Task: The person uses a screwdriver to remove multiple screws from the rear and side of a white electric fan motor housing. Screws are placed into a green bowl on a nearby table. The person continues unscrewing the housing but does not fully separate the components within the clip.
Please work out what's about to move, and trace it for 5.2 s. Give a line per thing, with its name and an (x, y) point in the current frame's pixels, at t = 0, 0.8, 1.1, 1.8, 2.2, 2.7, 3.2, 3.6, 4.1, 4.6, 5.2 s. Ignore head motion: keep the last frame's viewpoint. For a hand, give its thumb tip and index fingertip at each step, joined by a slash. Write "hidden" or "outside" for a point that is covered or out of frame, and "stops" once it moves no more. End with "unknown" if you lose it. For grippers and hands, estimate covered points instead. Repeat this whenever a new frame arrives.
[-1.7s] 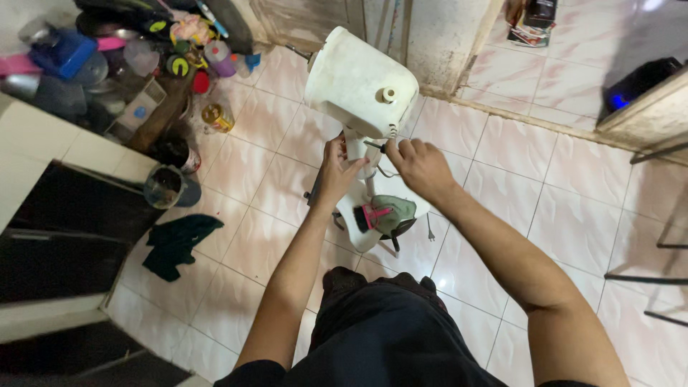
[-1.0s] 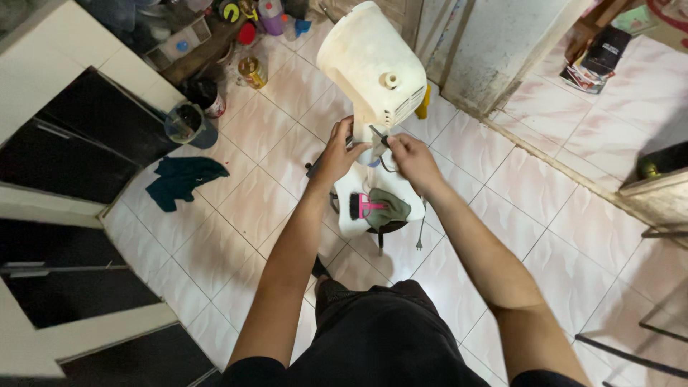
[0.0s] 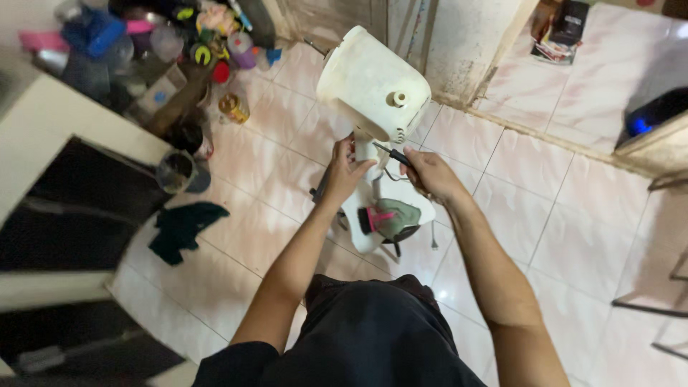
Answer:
right hand: (407, 150)/(404, 166) (392, 159)/(396, 160) (396, 151)/(398, 158) (395, 167)/(398, 160) (399, 155)/(401, 162) (401, 153)/(400, 163) (400, 156)/(396, 168) (399, 167)/(400, 163) (394, 166)/(397, 160) (400, 165)/(408, 153) (395, 172)/(394, 154)

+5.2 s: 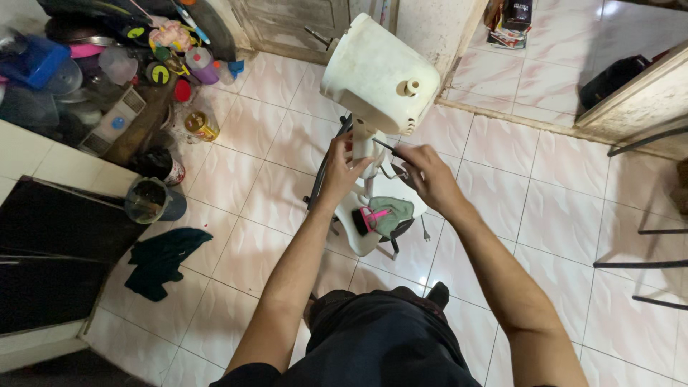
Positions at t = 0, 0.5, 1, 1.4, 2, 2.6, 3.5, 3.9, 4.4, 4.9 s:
right hand: (404, 164)/(402, 146) (405, 159)/(402, 153) (398, 169)/(402, 158) (405, 162)/(406, 154) (406, 156)/(409, 152) (408, 166)/(409, 156) (410, 143)/(413, 156) (418, 141)/(411, 166) (411, 149)/(410, 169) (414, 161)/(409, 148)

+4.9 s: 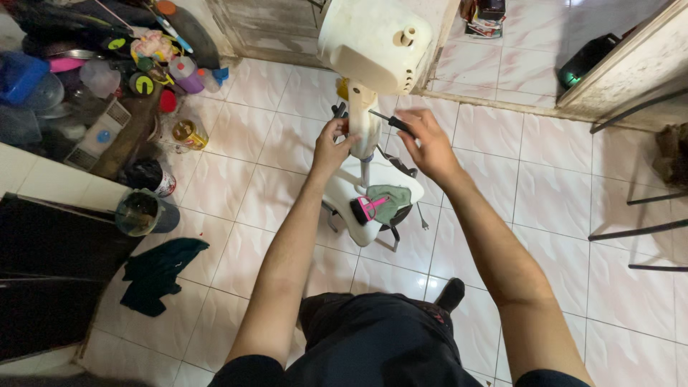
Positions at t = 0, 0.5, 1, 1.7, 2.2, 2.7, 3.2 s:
black-handled screwdriver: (394, 123) (394, 118) (391, 120) (416, 142) (384, 174) (383, 174) (392, 175)
left hand: (357, 137)/(350, 122) (357, 135)/(349, 119) (359, 145)/(349, 124) (357, 147)/(345, 131) (354, 149)/(345, 134) (355, 153)/(336, 130) (367, 131)/(371, 118)
right hand: (405, 132)/(399, 120) (400, 123)/(403, 122) (403, 134)/(401, 124) (415, 150)/(419, 141) (383, 178)/(385, 173) (384, 177)/(387, 175) (397, 179)/(392, 182)

